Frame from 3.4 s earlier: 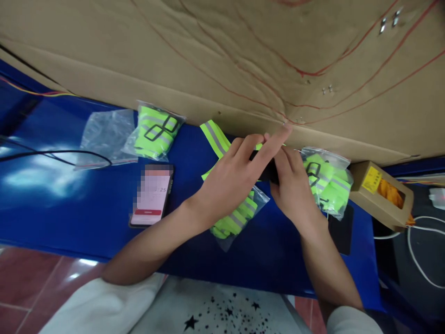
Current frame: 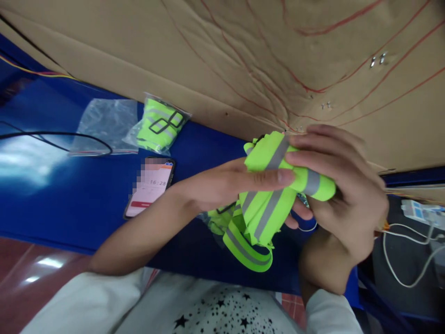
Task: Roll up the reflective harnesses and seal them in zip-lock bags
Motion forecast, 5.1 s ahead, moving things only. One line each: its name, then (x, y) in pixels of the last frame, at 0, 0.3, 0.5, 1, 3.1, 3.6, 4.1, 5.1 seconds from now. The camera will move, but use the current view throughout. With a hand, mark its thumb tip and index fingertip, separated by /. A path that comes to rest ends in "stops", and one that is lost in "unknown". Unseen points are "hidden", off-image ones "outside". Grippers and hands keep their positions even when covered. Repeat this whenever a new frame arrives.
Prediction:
neon green reflective harness: (273, 190) (282, 182) (283, 189) (316, 172) (341, 173) (397, 158) (403, 172) (276, 183)
left hand: (302, 180)/(320, 199) (300, 205)/(305, 199) (291, 221)/(291, 217) (295, 217)/(307, 207) (288, 234)/(297, 214) (274, 214)/(281, 207) (264, 173)/(263, 171) (282, 201)/(284, 193)
right hand: (303, 182)/(286, 156) (311, 197)/(302, 132) (283, 204)/(283, 162) (312, 181)/(337, 139) unknown

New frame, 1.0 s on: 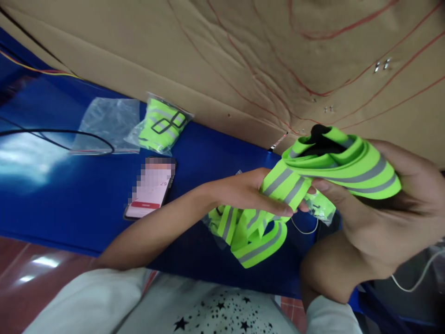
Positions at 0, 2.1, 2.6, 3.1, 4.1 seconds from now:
neon green reflective harness: (320, 174) (344, 176) (401, 163) (406, 176) (279, 185)
left hand: (299, 219)/(309, 210) (291, 236)/(299, 217) (276, 216)/(283, 209) (266, 174)/(264, 172) (284, 203)/(286, 194)

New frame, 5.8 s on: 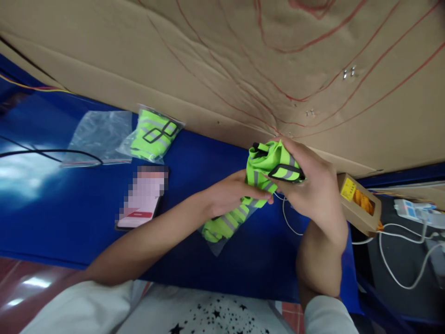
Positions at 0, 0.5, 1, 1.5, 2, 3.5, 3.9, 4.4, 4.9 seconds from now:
neon green reflective harness: (270, 169) (238, 138) (244, 191) (220, 218) (277, 204) (274, 208) (264, 219) (261, 229) (260, 227)
clear zip-lock bag: (100, 138) (100, 138) (100, 138) (100, 138) (100, 138) (224, 191) (212, 192) (210, 205) (218, 209)
left hand: (276, 199)/(275, 190) (266, 161)/(271, 136) (254, 214)/(254, 170) (226, 245)/(212, 183) (95, 158)/(98, 138) (228, 224)/(251, 174) (240, 232)/(259, 188) (247, 245)/(253, 197) (247, 249)/(264, 202)
right hand: (273, 175)/(268, 142) (251, 174)/(240, 131) (245, 201)/(248, 154) (221, 232)/(224, 199) (282, 210)/(276, 193) (275, 211)/(269, 202) (261, 222)/(262, 203) (259, 228)/(259, 216) (256, 237)/(261, 208)

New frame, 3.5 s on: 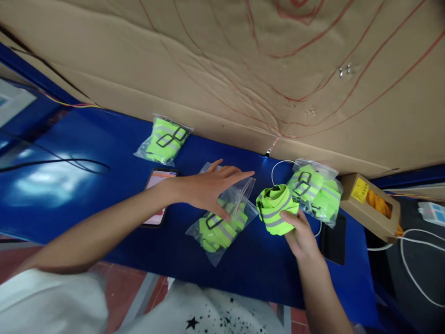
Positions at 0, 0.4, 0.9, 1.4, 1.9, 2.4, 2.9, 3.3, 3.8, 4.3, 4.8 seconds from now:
neon green reflective harness: (277, 208) (268, 218) (264, 228) (263, 225) (255, 221) (241, 229) (250, 242) (245, 241) (245, 243) (246, 236) (260, 219)
clear zip-lock bag: (228, 190) (216, 192) (215, 203) (222, 208) (228, 199) (221, 207) (232, 210) (230, 212) (229, 214) (230, 213) (235, 202)
left hand: (232, 222)/(254, 174) (243, 231)/(262, 188) (251, 244)/(256, 196) (251, 248)/(266, 201) (241, 215)/(258, 195) (226, 218)/(247, 202) (237, 223)/(259, 213) (226, 229)/(252, 213) (227, 232)/(251, 218) (240, 224)/(254, 213) (258, 222)/(252, 205)
right hand: (279, 211)/(273, 202) (264, 221)/(265, 203) (262, 227)/(263, 216) (258, 236)/(264, 208) (261, 234)/(256, 227) (256, 243)/(242, 235) (262, 241)/(249, 233) (260, 245)/(247, 239) (258, 251)/(247, 245) (259, 239)/(248, 236) (273, 222)/(258, 205)

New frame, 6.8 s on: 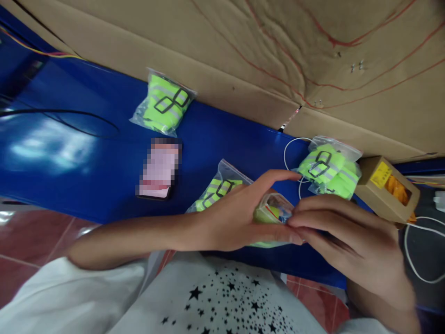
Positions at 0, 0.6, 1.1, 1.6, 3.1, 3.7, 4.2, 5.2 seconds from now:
neon green reflective harness: (270, 218) (255, 223) (261, 214) (260, 212) (261, 220) (261, 224) (260, 223) (263, 228)
clear zip-lock bag: (271, 217) (264, 222) (264, 209) (263, 208) (262, 215) (262, 219) (262, 218) (264, 225)
left hand: (307, 246)/(304, 178) (283, 213)/(288, 188) (268, 193)/(266, 196) (264, 194)/(270, 191) (265, 203)/(270, 196) (263, 198)/(258, 202) (260, 195)/(261, 197) (265, 202)/(264, 202)
right hand: (298, 226)/(279, 217) (320, 244)/(311, 195) (286, 201)/(283, 192) (292, 195)/(290, 197) (279, 201)/(280, 202) (276, 208)/(272, 203) (279, 205)/(278, 203) (277, 209)/(276, 210)

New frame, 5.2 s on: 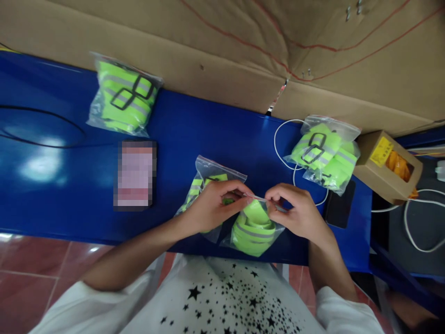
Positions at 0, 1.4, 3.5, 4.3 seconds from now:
neon green reflective harness: (254, 230) (248, 254) (164, 103) (164, 103)
clear zip-lock bag: (254, 226) (248, 250) (165, 99) (165, 99)
left hand: (254, 200)/(255, 200) (253, 228)/(256, 220) unknown
right hand: (270, 205)/(269, 207) (261, 222)/(259, 216) (250, 215)/(245, 208) (319, 181)/(347, 163)

